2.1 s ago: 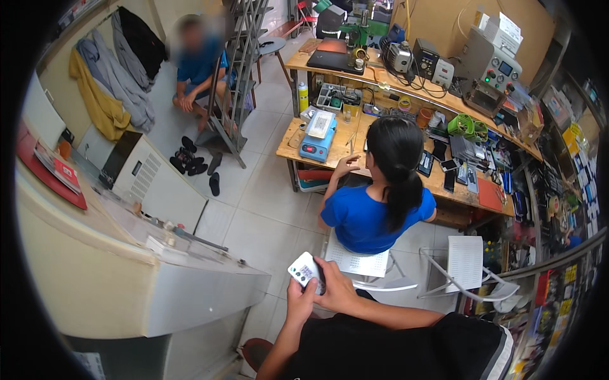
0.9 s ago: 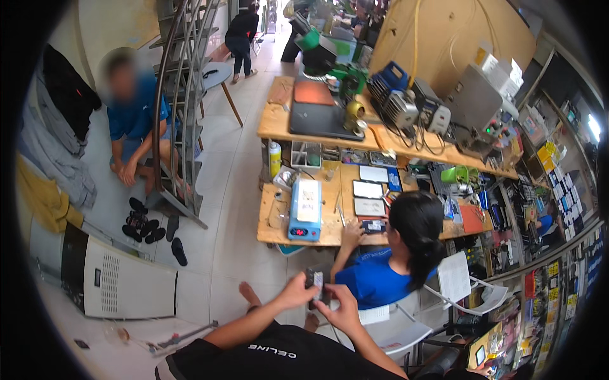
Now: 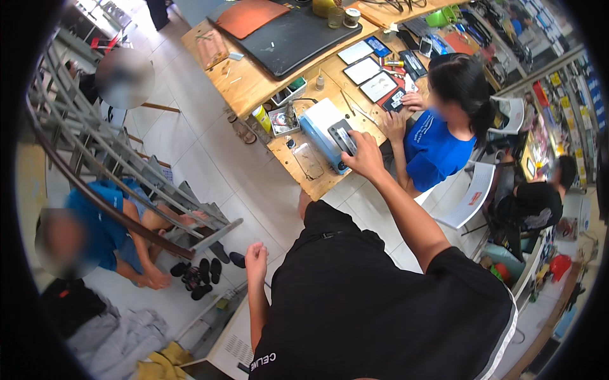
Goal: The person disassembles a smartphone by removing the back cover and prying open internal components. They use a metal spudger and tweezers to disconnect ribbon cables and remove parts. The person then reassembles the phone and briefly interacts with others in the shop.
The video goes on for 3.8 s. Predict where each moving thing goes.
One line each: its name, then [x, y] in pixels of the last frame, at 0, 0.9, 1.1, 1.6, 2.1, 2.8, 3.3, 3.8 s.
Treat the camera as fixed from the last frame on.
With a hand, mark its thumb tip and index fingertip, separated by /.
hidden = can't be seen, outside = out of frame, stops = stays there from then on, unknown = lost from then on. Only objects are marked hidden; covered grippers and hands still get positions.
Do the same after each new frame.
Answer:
left hand: [264, 244]/[262, 242] [258, 87]/[257, 87] stops
right hand: [344, 155]/[350, 134] [333, 143]/[340, 127] stops

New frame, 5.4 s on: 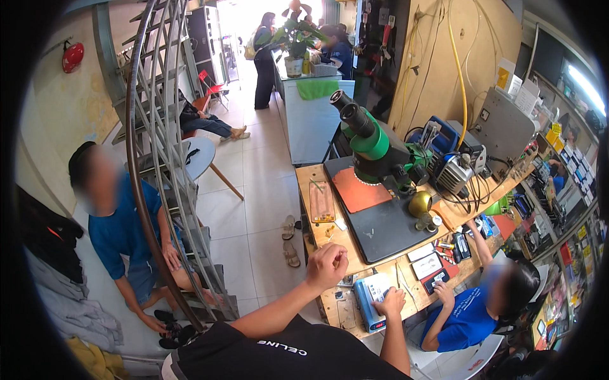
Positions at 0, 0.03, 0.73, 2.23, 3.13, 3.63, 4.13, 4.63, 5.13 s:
left hand: [344, 253]/[343, 254] [344, 253]/[342, 254] [222, 129]/[221, 138] [418, 303]/[419, 299] [414, 314]/[419, 308] [429, 281]/[430, 279] [438, 248]/[441, 249] [440, 251]/[442, 251] [437, 242]/[440, 243]
right hand: [371, 304]/[390, 293] [371, 304]/[391, 292] [371, 306]/[390, 292] [372, 299]/[383, 291] [371, 306]/[388, 297] [368, 315]/[378, 305] [388, 316]/[396, 313] [372, 286]/[389, 278] [375, 291]/[393, 287]

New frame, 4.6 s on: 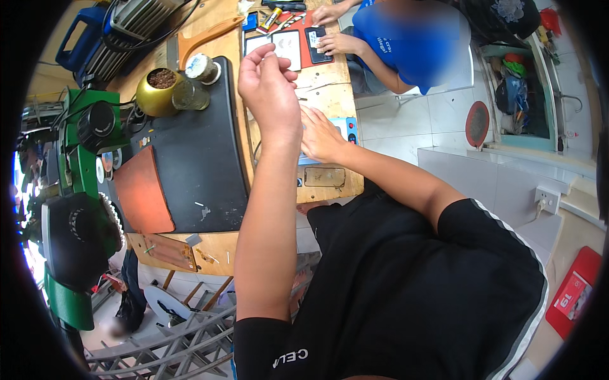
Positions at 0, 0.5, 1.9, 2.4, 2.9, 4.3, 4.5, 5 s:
left hand: [269, 53]/[272, 47] [249, 57]/[255, 49] [307, 44]/[312, 43] [313, 45]/[315, 43] [302, 53]/[307, 52] [310, 47]/[316, 49] [320, 47]/[322, 47] [326, 48]/[324, 45]
right hand: [294, 142]/[288, 116] [302, 137]/[303, 109] [308, 134]/[308, 106] [296, 135]/[292, 109] [298, 131]/[300, 110] [306, 128]/[308, 120] [312, 119]/[312, 108] [312, 120]/[313, 114]

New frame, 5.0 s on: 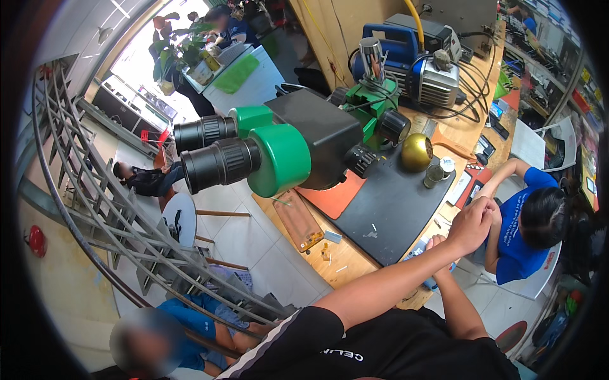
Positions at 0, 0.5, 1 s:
left hand: [489, 210]/[489, 208] [488, 214]/[489, 208] [482, 202]/[484, 196]

